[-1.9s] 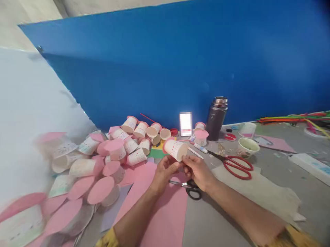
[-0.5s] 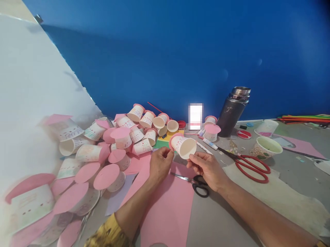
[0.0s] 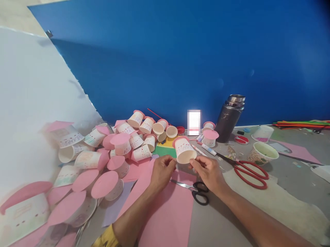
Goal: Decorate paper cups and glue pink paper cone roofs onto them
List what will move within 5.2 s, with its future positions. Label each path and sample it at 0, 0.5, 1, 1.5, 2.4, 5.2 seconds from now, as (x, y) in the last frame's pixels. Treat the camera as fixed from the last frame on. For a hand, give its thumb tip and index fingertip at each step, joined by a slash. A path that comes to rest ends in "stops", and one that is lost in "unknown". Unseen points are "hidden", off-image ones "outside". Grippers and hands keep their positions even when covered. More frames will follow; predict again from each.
decorated paper cup with pink cone roof: (184, 150) (184, 147) (182, 152) (179, 153) (145, 152) (179, 161)
left hand: (174, 162)/(175, 169) (182, 159)/(182, 164) (180, 157)/(180, 164) (177, 156)/(177, 164) (127, 153)/(131, 162) (115, 114)/(113, 113)
right hand: (190, 160)/(192, 170) (197, 156)/(196, 163) (195, 153)/(193, 156) (191, 160)/(190, 165) (190, 169)/(189, 172) (188, 174)/(188, 180)

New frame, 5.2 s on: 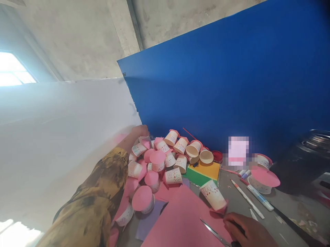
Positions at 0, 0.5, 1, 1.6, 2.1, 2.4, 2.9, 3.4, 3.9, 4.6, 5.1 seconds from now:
decorated paper cup with pink cone roof: (213, 197) (213, 197) (213, 197) (212, 193) (210, 190) (213, 194) (210, 167) (216, 179) (254, 206) (259, 202) (250, 205)
plain white paper cup: hidden (144, 133) (165, 150) (248, 219) (250, 207) (250, 207) (239, 198) (232, 195) stops
left hand: (155, 129)/(154, 127) (151, 124)/(149, 122) unknown
right hand: (226, 221)/(224, 227) (226, 221)/(225, 227) (227, 221)/(224, 226) (259, 212)/(243, 196) (264, 201)/(264, 209) (262, 199)/(263, 208) (252, 200)/(252, 205) (242, 210)/(241, 200) (272, 216)/(244, 190) (274, 210)/(252, 184) (261, 223)/(246, 197)

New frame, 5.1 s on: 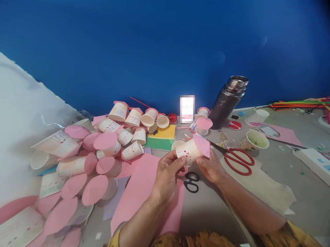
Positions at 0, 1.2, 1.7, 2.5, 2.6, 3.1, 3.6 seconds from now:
left hand: (188, 157)/(186, 157) (188, 156)/(188, 155) (173, 151)/(176, 157) (183, 155)/(185, 151) (184, 156)/(186, 151) (180, 152)/(183, 151) (148, 172)/(160, 177)
right hand: (197, 160)/(189, 145) (193, 161)/(189, 147) (199, 156)/(190, 141) (192, 165)/(188, 147) (191, 166)/(187, 147) (196, 162)/(187, 145) (202, 154)/(192, 137)

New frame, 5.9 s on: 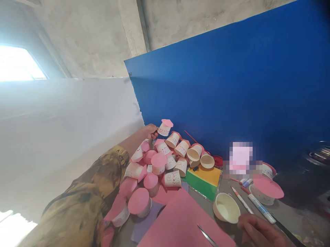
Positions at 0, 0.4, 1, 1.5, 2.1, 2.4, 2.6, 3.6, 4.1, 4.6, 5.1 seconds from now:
plain white paper cup: (226, 209) (226, 209) (235, 205) (225, 209) (210, 204) (208, 204) (205, 201) (209, 208) (209, 210) stops
white marker with peach tip: (243, 201) (243, 201) (243, 201) (243, 201) (247, 203) (247, 199) (251, 206) outside outside outside outside
left hand: (163, 124)/(162, 126) (162, 120)/(161, 121) (220, 213)/(217, 199) (222, 211)/(214, 190) (204, 191)/(209, 192) (201, 189)/(211, 192) (199, 187)/(209, 190) (202, 191)/(215, 198) (205, 193)/(213, 199) stops

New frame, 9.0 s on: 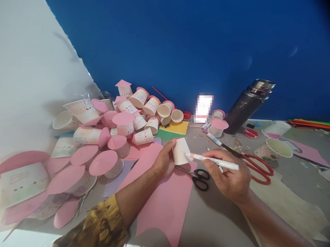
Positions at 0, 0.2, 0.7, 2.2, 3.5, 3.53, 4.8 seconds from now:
left hand: (177, 139)/(183, 139) (178, 140)/(184, 140) (178, 140)/(184, 140) (182, 143)/(182, 142) (185, 144)/(182, 143) stops

